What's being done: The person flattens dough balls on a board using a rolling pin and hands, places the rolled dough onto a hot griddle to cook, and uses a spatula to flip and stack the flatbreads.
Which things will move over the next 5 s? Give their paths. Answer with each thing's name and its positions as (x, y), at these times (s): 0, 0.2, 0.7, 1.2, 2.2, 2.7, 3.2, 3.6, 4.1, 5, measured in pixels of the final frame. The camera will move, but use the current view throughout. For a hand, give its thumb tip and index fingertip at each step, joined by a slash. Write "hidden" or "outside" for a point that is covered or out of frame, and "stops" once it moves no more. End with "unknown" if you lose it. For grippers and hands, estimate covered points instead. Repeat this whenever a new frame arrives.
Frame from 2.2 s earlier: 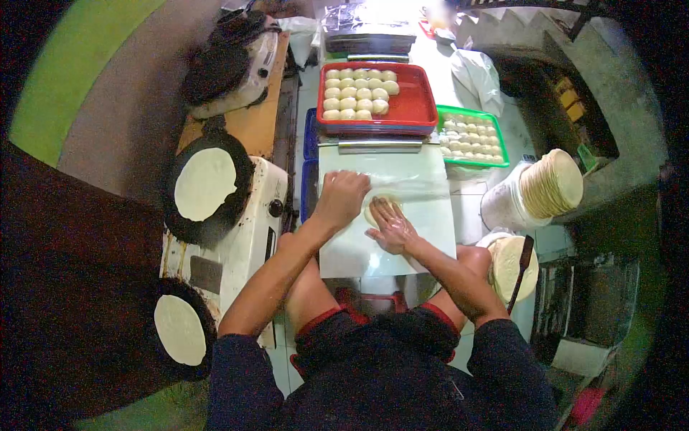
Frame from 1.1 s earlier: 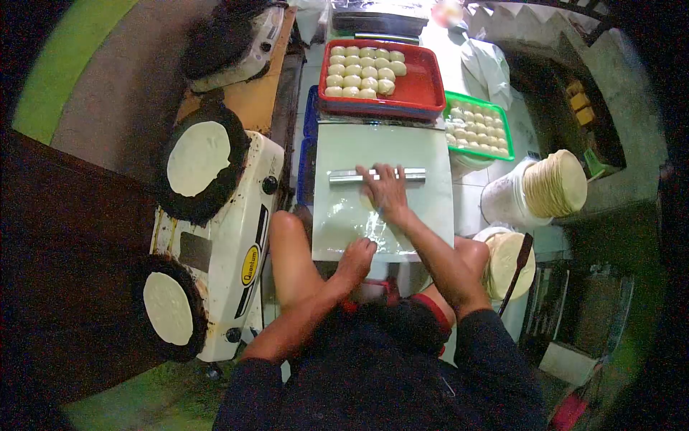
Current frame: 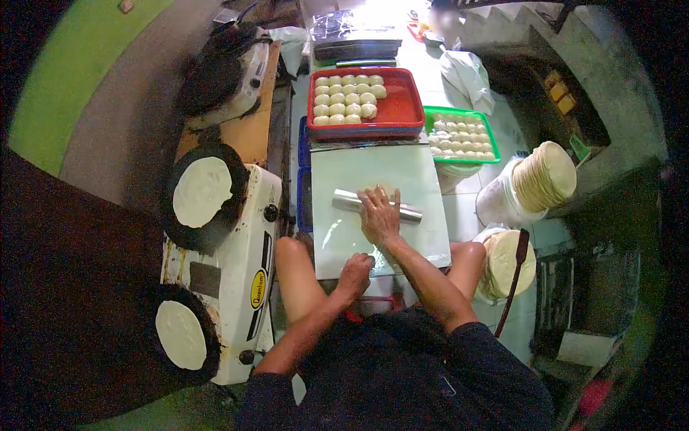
steel rolling pin: (377, 206) (380, 203) (378, 198) (378, 204) (366, 151) stops
long dark spatula: (516, 276) (516, 276) (516, 276) (516, 276) (516, 276) (517, 270) (204, 342) (197, 340) (190, 362) (191, 329)
left hand: (363, 271)/(369, 266) (369, 271)/(369, 265) (365, 277)/(368, 265) (364, 276)/(368, 266) (378, 205)/(372, 182) (394, 225)/(390, 201) (284, 294)/(271, 280) (275, 338)/(268, 329) (258, 358)/(260, 350) (113, 324)/(97, 310)
right hand: (364, 209)/(358, 193) (369, 206)/(366, 189) (372, 189)/(373, 189) (360, 215)/(350, 199) (401, 162)/(415, 135) (505, 308)/(517, 303) (275, 328)/(257, 323) (222, 331)/(209, 329) (224, 338)/(213, 337) (214, 320)/(197, 317)

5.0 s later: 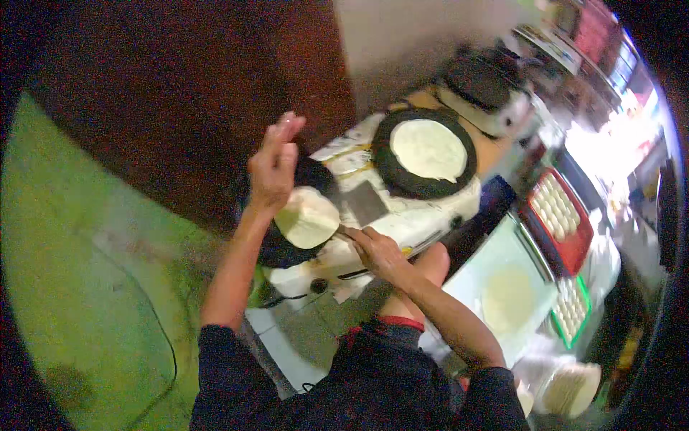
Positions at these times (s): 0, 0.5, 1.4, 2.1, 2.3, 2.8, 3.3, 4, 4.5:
long dark spatula: (337, 230) (547, 414) (502, 429) (521, 411) stops
clear plastic sheet: (497, 296) (497, 296) (497, 296) (502, 300) (557, 253) (557, 236) (557, 236) hidden hidden
pale dough piece: (507, 300) (507, 300) (507, 300) (507, 300) (507, 300) (509, 293) (508, 299) (350, 225) (281, 212)
round flatbread: (307, 217) (561, 400) (507, 414) stops
left hand: (293, 146)/(292, 117) (544, 358)/(543, 354) (474, 421)/(490, 424) (512, 294)/(518, 285) (581, 241)/(585, 232) (511, 270)/(517, 259) (506, 270)/(500, 273) (325, 214)/(325, 215) (273, 262)/(273, 253)
right hand: (363, 246)/(352, 227) outside outside (530, 375)/(530, 372) (536, 314)/(534, 314) (520, 272)/(521, 263) (536, 285)/(520, 277) (381, 212)/(351, 183) (325, 240)/(313, 226)

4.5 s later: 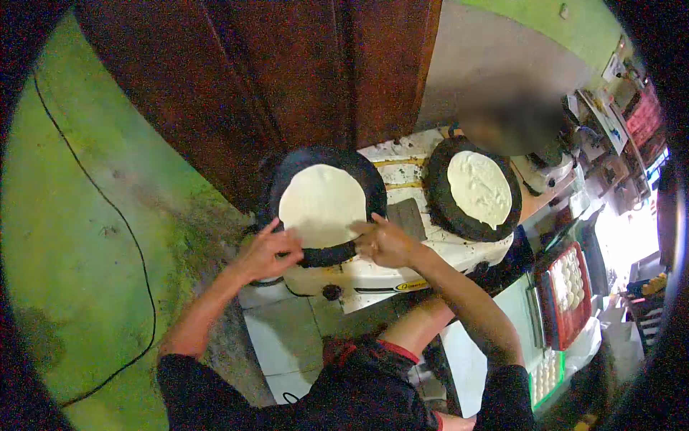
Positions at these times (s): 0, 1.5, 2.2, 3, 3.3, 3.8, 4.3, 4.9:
steel rolling pin: (537, 317) (537, 317) (537, 317) (537, 317) (537, 317) (535, 310) (506, 343) (506, 347)
clear plastic sheet: hidden (548, 321) (502, 345) (550, 340) (544, 350) (497, 350) stops
pale dough piece: (560, 303) (560, 303) (568, 300) (508, 344) (503, 352) stops
left hand: (299, 259)/(300, 248) (535, 270)/(524, 263) (507, 324)/(516, 314) (561, 334)/(560, 332) (550, 343)/(550, 341) (453, 363)/(460, 364) stops
right hand: (361, 252)/(352, 231) (551, 375)/(550, 371) (566, 294)/(569, 298) (503, 329)/(522, 328) (491, 348)/(508, 344) (530, 335)/(546, 323) (500, 347)/(515, 336) (507, 344)/(521, 335)

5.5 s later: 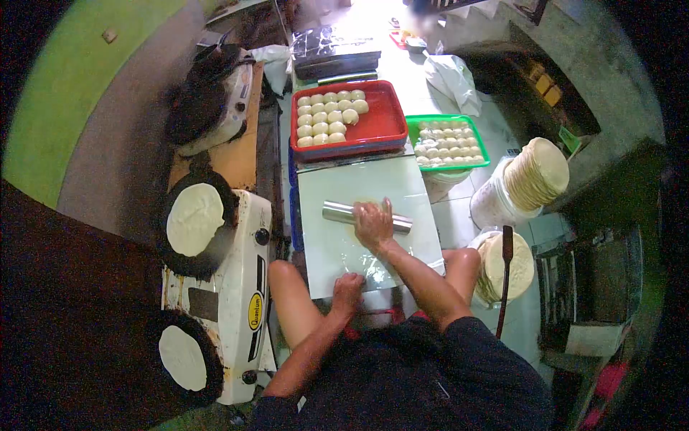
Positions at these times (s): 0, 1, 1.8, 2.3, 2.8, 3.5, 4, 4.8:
steel rolling pin: (367, 218) (376, 221) (352, 189) (346, 167) stops
long dark spatula: (505, 276) (505, 276) (505, 276) (505, 276) (485, 241) (252, 187) (193, 223) (200, 219)
left hand: (359, 292)/(361, 283) (357, 289)/(362, 284) (363, 286)/(362, 281) (370, 215)/(373, 194) (360, 248)/(354, 221) (270, 306)/(251, 288) (266, 304)/(252, 288) (273, 302)/(256, 286)
right hand: (355, 215)/(359, 209) (356, 239)/(347, 230) (348, 199)/(339, 180) (509, 273)/(530, 260) (492, 286)/(497, 275) (265, 188)/(257, 185) (215, 213)/(208, 208) (219, 228)/(215, 220)

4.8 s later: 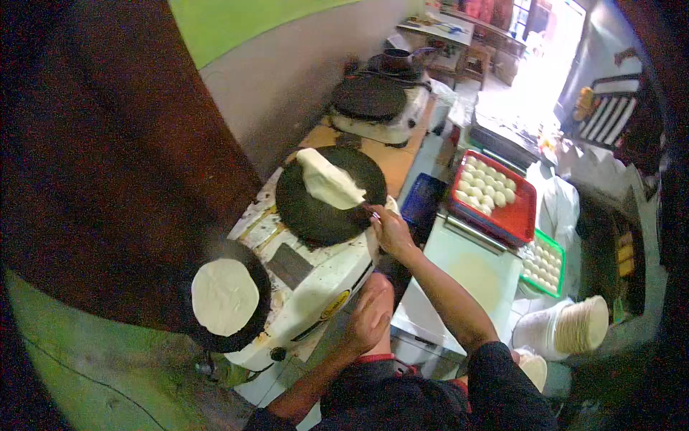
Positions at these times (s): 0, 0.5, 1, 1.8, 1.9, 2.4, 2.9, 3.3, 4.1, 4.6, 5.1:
long dark spatula: (347, 195) (557, 368) (518, 410) (525, 387) (527, 388) (538, 379) stops
clear plastic sheet: (461, 289) (461, 289) (461, 289) (461, 289) (461, 289) (471, 291) (510, 213) (487, 215) (487, 215) hidden hidden
round flatbread: (328, 180) (569, 339) (539, 386) (525, 381) stops
pale dough piece: (472, 286) (472, 286) (472, 286) (472, 286) (472, 286) (472, 286) (472, 286) (470, 289) (464, 311) (339, 159) (332, 195)
left hand: (384, 312)/(379, 290) (525, 358)/(526, 351) (550, 380)/(535, 384) (487, 351)/(498, 335) (467, 346)/(478, 330) (480, 278)/(478, 270) (519, 221)/(524, 207) (463, 264)/(465, 254) (452, 298)/(456, 311) (321, 170)/(320, 162) (328, 184)/(321, 170)
right hand: (374, 219)/(373, 210) (548, 397)/(553, 390) (516, 426)/(516, 422) (507, 416)/(508, 416) (509, 415)/(512, 415) (527, 382)/(533, 377) (483, 256)/(481, 257) (470, 264)/(470, 255) (490, 294)/(468, 278) (367, 162)/(356, 151) (332, 184)/(328, 169)

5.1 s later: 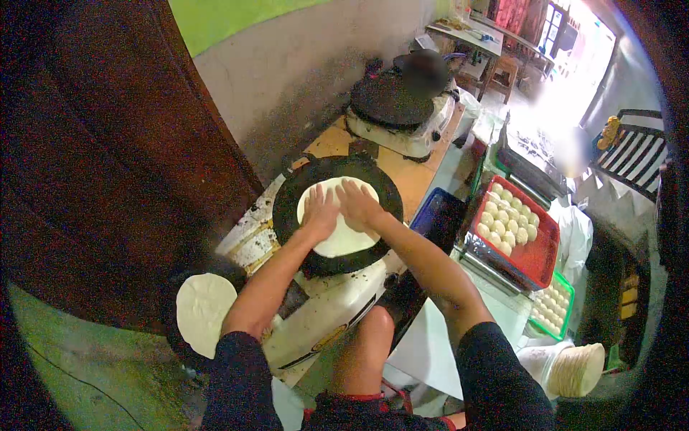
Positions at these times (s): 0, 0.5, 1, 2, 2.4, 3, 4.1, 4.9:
steel rolling pin: (490, 274) (490, 274) (490, 274) (490, 274) (490, 274) (490, 274) (477, 329) (482, 331)
clear plastic sheet: hidden hidden (501, 260) (509, 285) (508, 310) (476, 338) stops
pale dough piece: (531, 232) (531, 232) (531, 232) (474, 334) stops
left hand: (335, 205)/(329, 186) (372, 220)/(360, 191) (469, 253)/(448, 250) (502, 269)/(502, 266) (488, 308)/(491, 304) (417, 369)/(430, 363) (430, 379)/(433, 377) (430, 381)/(436, 378)
right hand: (340, 206)/(338, 186) (405, 279)/(400, 265) (557, 291)/(549, 290) (478, 333)/(480, 320) unknown

